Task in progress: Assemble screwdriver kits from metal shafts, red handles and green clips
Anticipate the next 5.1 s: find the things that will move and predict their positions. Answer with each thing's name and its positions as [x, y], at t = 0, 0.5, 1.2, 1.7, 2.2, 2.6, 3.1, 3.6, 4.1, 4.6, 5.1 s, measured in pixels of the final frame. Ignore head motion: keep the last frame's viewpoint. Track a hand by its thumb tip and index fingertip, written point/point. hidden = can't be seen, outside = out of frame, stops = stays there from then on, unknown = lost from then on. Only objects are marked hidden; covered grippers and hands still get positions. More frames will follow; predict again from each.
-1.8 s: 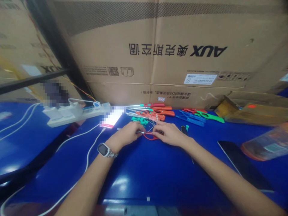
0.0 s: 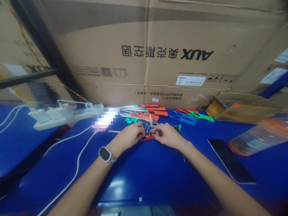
red handle shell with metal shaft: [147, 137] [147, 137] [147, 137] [147, 137] [147, 137] [147, 138] [147, 138] [146, 138] [142, 138] [140, 137] [139, 138]
left hand: [142, 135]/[144, 137] [144, 136]/[145, 136] [149, 131]/[147, 135] [147, 135]/[146, 136] [146, 136]/[147, 137] [144, 137]/[146, 138] [143, 137]/[145, 137] [143, 137]/[145, 138] [133, 139]/[136, 135] [131, 136]/[135, 136] [127, 135]/[133, 136]
right hand: [155, 135]/[153, 136] [152, 134]/[153, 135] [153, 133]/[152, 134] [152, 136]/[152, 137] [151, 135]/[153, 138] [151, 135]/[153, 139] [152, 136]/[154, 140] [151, 134]/[153, 139] [149, 136]/[152, 137] [139, 135]/[139, 137] [140, 135]/[139, 138]

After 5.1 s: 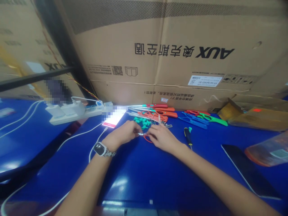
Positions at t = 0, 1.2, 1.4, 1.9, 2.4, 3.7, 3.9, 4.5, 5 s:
red handle shell with metal shaft: [148, 137] [148, 137] [150, 137] [154, 138] [150, 137] [153, 138] [148, 138] [155, 138] [155, 138]
small metal component with white wires: hidden hidden hidden hidden hidden hidden hidden [150, 120] [162, 127]
left hand: [136, 134]/[141, 135] [141, 134]/[144, 136] [141, 135]/[145, 136] [150, 130]/[151, 130] [180, 158]/[177, 140] [149, 116]/[147, 123] [144, 117]/[143, 124] [144, 120]/[143, 127] [155, 121]/[155, 123]
right hand: [149, 135]/[148, 137] [150, 133]/[147, 132] [158, 131]/[154, 131] [165, 137]/[164, 137] [166, 138]/[166, 140] [158, 143]/[157, 143] [149, 145]/[148, 144] [150, 121]/[148, 122] [167, 130]/[165, 129]

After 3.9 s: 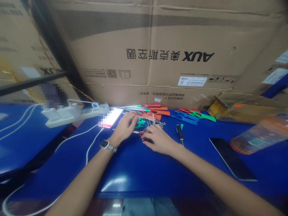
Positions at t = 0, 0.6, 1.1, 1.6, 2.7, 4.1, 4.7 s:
red handle shell with metal shaft: [143, 136] [150, 136] stops
small metal component with white wires: hidden [144, 119] [156, 125] [154, 128] [154, 131] [155, 132] [156, 132]
left hand: [138, 116]/[138, 123] [139, 119]/[138, 125] [149, 120]/[149, 122] [145, 125]/[145, 126] [140, 133]/[141, 133] stops
right hand: [144, 142]/[143, 141] [145, 120]/[143, 121] [161, 128]/[159, 127] [159, 132]/[160, 129] [159, 133]/[156, 132] [161, 133]/[162, 135] [161, 134]/[161, 134]

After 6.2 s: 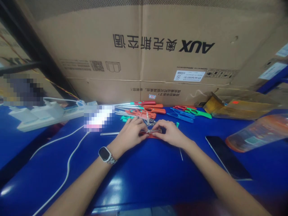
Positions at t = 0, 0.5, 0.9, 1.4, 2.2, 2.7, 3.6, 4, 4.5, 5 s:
red handle shell with metal shaft: [148, 136] [148, 136] [150, 136] [150, 137] [141, 134] [141, 136] [144, 137] [149, 137] [152, 136] [150, 136]
small metal component with white wires: [150, 132] [150, 133] [152, 133] [152, 133] [143, 131] [145, 133] [150, 134] [151, 134] hidden hidden
left hand: [149, 135]/[146, 133] [146, 138]/[147, 134] [146, 138]/[145, 133] [147, 137]/[151, 135] [132, 134]/[135, 128] [132, 134]/[136, 133] [138, 134]/[141, 131] [146, 139]/[150, 140] [146, 140]/[150, 137] [145, 139]/[152, 137]
right hand: [153, 134]/[153, 132] [154, 135]/[153, 135] [156, 135]/[153, 135] [156, 135]/[154, 139] [143, 130]/[142, 123] [149, 130]/[147, 132] [154, 136]/[152, 137] [155, 135]/[154, 138] [156, 138]/[152, 139] [155, 135]/[154, 138]

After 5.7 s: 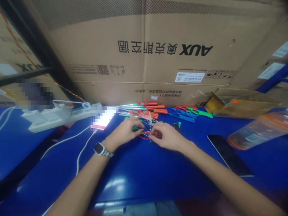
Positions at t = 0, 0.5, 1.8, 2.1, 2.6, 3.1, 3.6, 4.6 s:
red handle shell with metal shaft: [146, 136] [151, 136] [152, 135] [152, 135] [154, 134] [155, 133] stops
small metal component with white wires: [149, 134] hidden hidden hidden [155, 131] [155, 130] hidden hidden
left hand: [143, 129]/[144, 130] [151, 135]/[153, 135] [145, 140]/[152, 139] [145, 141]/[152, 139] [152, 135]/[154, 133] [153, 136]/[155, 135] [152, 135]/[156, 133] [153, 135]/[159, 133]
right hand: [151, 136]/[154, 136] [155, 137]/[155, 139] [152, 142]/[155, 144] [155, 138]/[156, 140] [158, 132]/[157, 134] [160, 132]/[159, 135] [160, 132]/[159, 135] [160, 130]/[155, 130]

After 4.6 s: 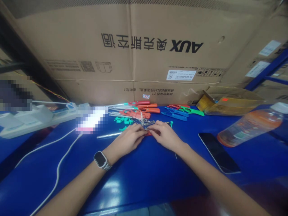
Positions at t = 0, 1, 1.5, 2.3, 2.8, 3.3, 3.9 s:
left hand: [145, 136]/[151, 134] [144, 136]/[149, 131] [146, 136]/[149, 130] [147, 136]/[149, 130] [147, 136]/[148, 131] [146, 136]/[146, 129] [137, 134]/[139, 135]
right hand: [151, 131]/[147, 130] [152, 133]/[147, 131] [151, 134]/[146, 132] stops

